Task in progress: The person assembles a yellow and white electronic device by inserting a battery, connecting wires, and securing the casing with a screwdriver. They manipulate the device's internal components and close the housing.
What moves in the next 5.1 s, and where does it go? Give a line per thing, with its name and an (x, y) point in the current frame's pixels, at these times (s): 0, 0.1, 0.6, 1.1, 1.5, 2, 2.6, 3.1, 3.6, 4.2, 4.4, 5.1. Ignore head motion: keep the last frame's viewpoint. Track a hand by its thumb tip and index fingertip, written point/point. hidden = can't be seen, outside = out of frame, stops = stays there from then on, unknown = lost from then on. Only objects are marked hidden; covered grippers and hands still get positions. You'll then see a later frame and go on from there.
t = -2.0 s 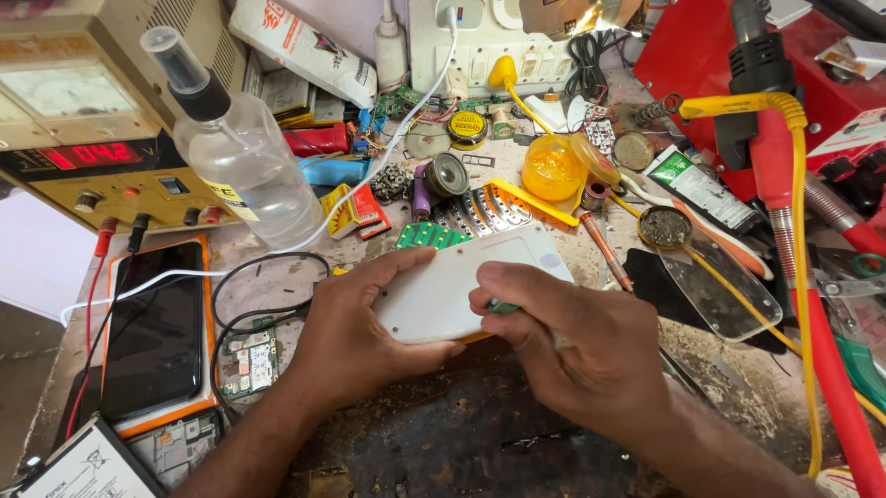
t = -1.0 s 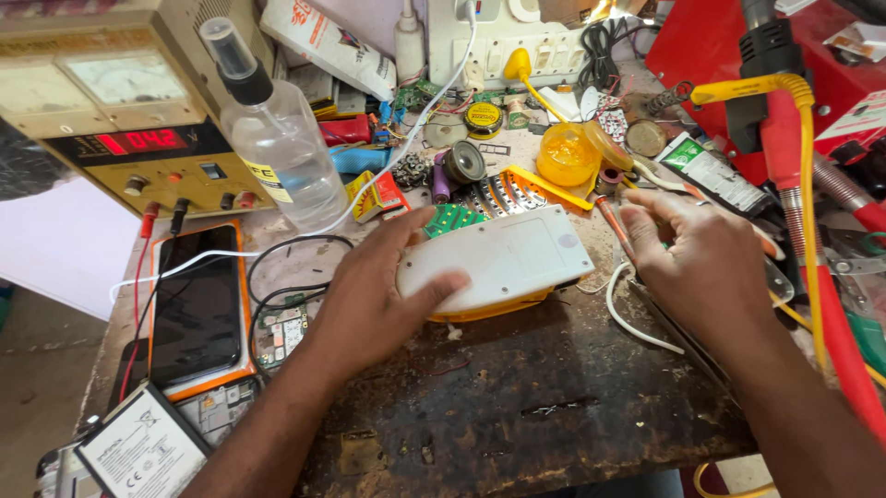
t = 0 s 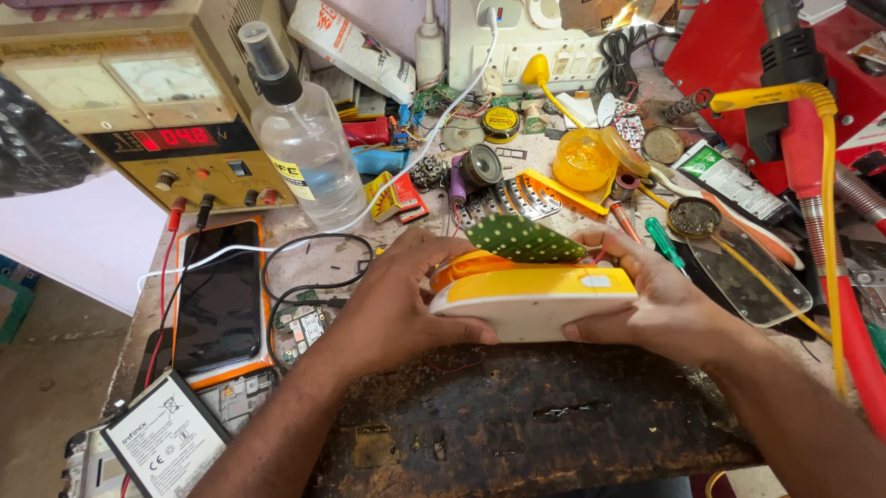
yellow and white lamp base: (533, 302) (533, 297) (536, 336) (522, 327) (506, 322) (511, 314) stops
yellow lamp head with hinged arm: (491, 264) (512, 260) (523, 293) (516, 292) (508, 291) (568, 246) (541, 260) (692, 224) (740, 327) (728, 261) (730, 260) (725, 287)
green LED board with brown back: (523, 239) (533, 251) (516, 356) (543, 370) (532, 380) (561, 367) (546, 373) (562, 342) (560, 353) (558, 333) (595, 324) (732, 240)
left hand: (490, 342)/(473, 249) (487, 337)/(477, 240) (479, 352)/(490, 274) (488, 356)/(483, 247) (492, 343)/(466, 206) (500, 343)/(505, 238) (496, 285)/(499, 245) (488, 293)/(488, 260) (489, 299)/(490, 262) (495, 302)/(494, 264) stops
right hand: (571, 333)/(563, 248) (560, 332)/(567, 240) (583, 345)/(592, 287) (566, 387)/(558, 282) (518, 336)/(515, 263) (587, 300)/(580, 207) (552, 317)/(550, 219) (708, 271)/(705, 162) (656, 352)/(793, 288) (574, 397)/(537, 350) (655, 367)/(647, 345) (778, 200)/(804, 176)

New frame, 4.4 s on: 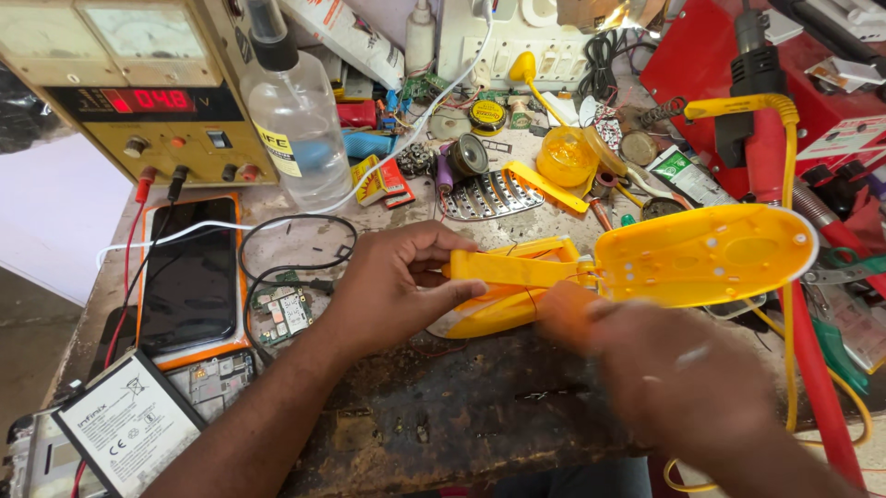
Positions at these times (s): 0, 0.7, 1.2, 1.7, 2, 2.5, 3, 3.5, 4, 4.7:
yellow lamp head with hinged arm: (696, 255) (691, 279) (676, 232) (676, 210) (661, 192) (614, 172) (573, 170) (560, 158) (541, 161) (573, 144)
green LED board with brown back: (568, 315) (698, 236) (676, 228) (682, 207) (665, 189) (616, 172) (574, 166) (558, 154) (534, 156) (570, 136)
left hand: (479, 290)/(476, 255) (482, 291)/(479, 256) (486, 294)/(479, 257) (494, 302)/(482, 259) (492, 312)/(485, 245) (497, 295)/(482, 219) (473, 252)/(482, 203) (492, 220)/(499, 190) (498, 200)/(501, 173) (464, 208)/(471, 189)
right hand: (621, 356)/(614, 336) (740, 201)/(763, 180) (726, 185)/(747, 161) (531, 295)/(504, 242) (536, 280)/(516, 231) (542, 265)/(520, 221) (544, 236)/(529, 209) (542, 233)/(533, 176) (529, 217)/(532, 179) (628, 202)/(619, 189)

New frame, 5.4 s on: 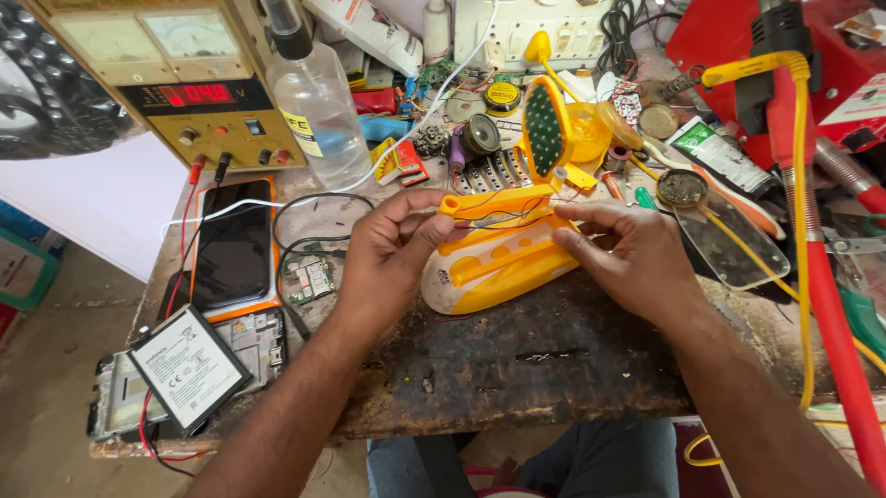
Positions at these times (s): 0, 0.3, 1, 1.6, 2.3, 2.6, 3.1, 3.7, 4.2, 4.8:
yellow and white lamp base: (504, 266) (504, 266) (504, 266) (503, 266) (510, 259) (508, 259) (521, 259) stops
yellow lamp head with hinged arm: (544, 136) (523, 133) (520, 151) (521, 120) (549, 139) (550, 142) (575, 123) (583, 108) (616, 94) (634, 96)
green LED board with brown back: (541, 131) (512, 130) (509, 149) (502, 137) (527, 148) (526, 148) (537, 159) (544, 175) (557, 172) (587, 160)
left hand: (444, 221)/(453, 201) (437, 236)/(442, 218) (435, 248)/(440, 231) (447, 237)/(450, 220) (444, 221)/(450, 209) (442, 219)/(449, 204) (453, 226)/(461, 206) (442, 229)/(451, 202) (459, 255)/(458, 207) (481, 217)/(472, 158)
right hand: (560, 235)/(563, 208) (558, 234)/(561, 207) (555, 232)/(563, 205) (520, 259)/(535, 241) (528, 252)/(547, 237) (529, 253)/(546, 237) (596, 157)/(581, 168) (602, 183)/(584, 150) (623, 168)/(603, 145) (651, 151)/(631, 149)

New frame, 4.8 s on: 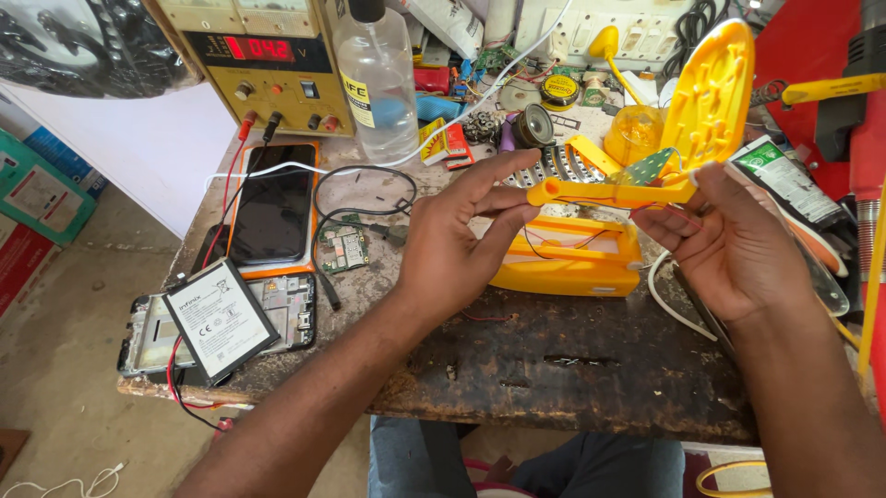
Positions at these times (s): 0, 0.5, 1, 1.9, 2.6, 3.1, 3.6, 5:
yellow lamp head with hinged arm: (709, 108) (707, 112) (722, 103) (761, 175) (751, 189) (736, 150) (726, 154) (726, 159)
green LED board with brown back: (645, 169) (642, 175) (637, 174) (626, 200) (630, 202) (622, 195) (617, 191) (619, 188)
left hand: (526, 213)/(527, 151) (509, 244)/(500, 197) (498, 217)/(498, 184) (524, 259)/(473, 188) (482, 239)/(489, 204) (496, 216)/(500, 197) (502, 209)/(520, 219) (506, 214)/(518, 210)
right hand: (713, 168)/(691, 164) (707, 179)/(679, 157) (699, 182)/(678, 152) (654, 258)/(699, 167) (656, 259)/(703, 171) (667, 238)/(689, 160) (666, 239)/(689, 162) (656, 232)/(693, 147)

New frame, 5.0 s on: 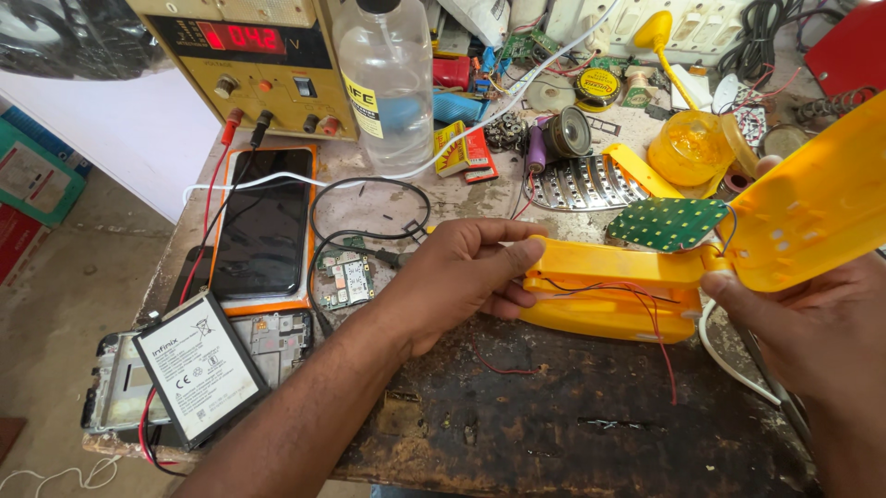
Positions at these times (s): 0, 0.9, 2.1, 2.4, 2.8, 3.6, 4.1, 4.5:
yellow and white lamp base: (602, 304) (603, 303) (597, 306) (616, 324) (619, 336) (618, 341) (636, 325) (624, 331)
yellow lamp head with hinged arm: (806, 205) (830, 174) (833, 214) (848, 213) (875, 204) (852, 221) (843, 233) (833, 230)
small white hinge plug: hidden hidden hidden hidden hidden (658, 353) (504, 390) hidden
left hand: (534, 249)/(544, 237) (539, 256)/(548, 239) (540, 253)/(540, 244) (560, 290)/(553, 268) (577, 316)/(566, 286) (567, 315)/(559, 286) (562, 311)/(553, 281) (561, 302)/(552, 277)
right hand: (707, 277)/(759, 181) (720, 276)/(740, 222) (765, 354)/(825, 302) (757, 396)/(785, 374) (608, 255)/(610, 230) (666, 358)/(668, 341) (579, 357)/(578, 339) (512, 468)/(494, 426)

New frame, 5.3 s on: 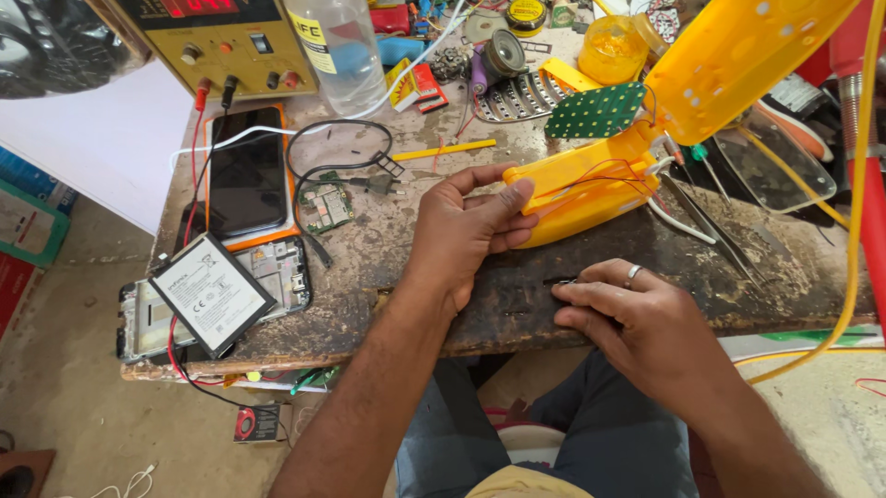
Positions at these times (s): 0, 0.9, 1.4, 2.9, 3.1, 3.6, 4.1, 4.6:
yellow and white lamp base: (581, 205) (583, 190) (584, 188) (589, 193) (588, 192) (586, 186) (569, 200) (543, 221)
yellow lamp head with hinged arm: (734, 62) (736, 63) (731, 64) (739, 62) (738, 65) (736, 63) (747, 52) (763, 71)
left hand: (524, 186)/(516, 173) (519, 185)/(511, 175) (522, 189)/(514, 176) (520, 193)/(518, 181) (523, 195)/(518, 182) (523, 196)/(520, 182) (538, 209)/(519, 172) (520, 201)/(509, 175)
right hand: (560, 322)/(560, 289) (546, 232)/(541, 219) (537, 226)/(547, 215) (536, 228)/(547, 220) (535, 229)/(546, 219) (536, 227)/(555, 215) (558, 213)/(586, 168) (526, 227)/(532, 157)

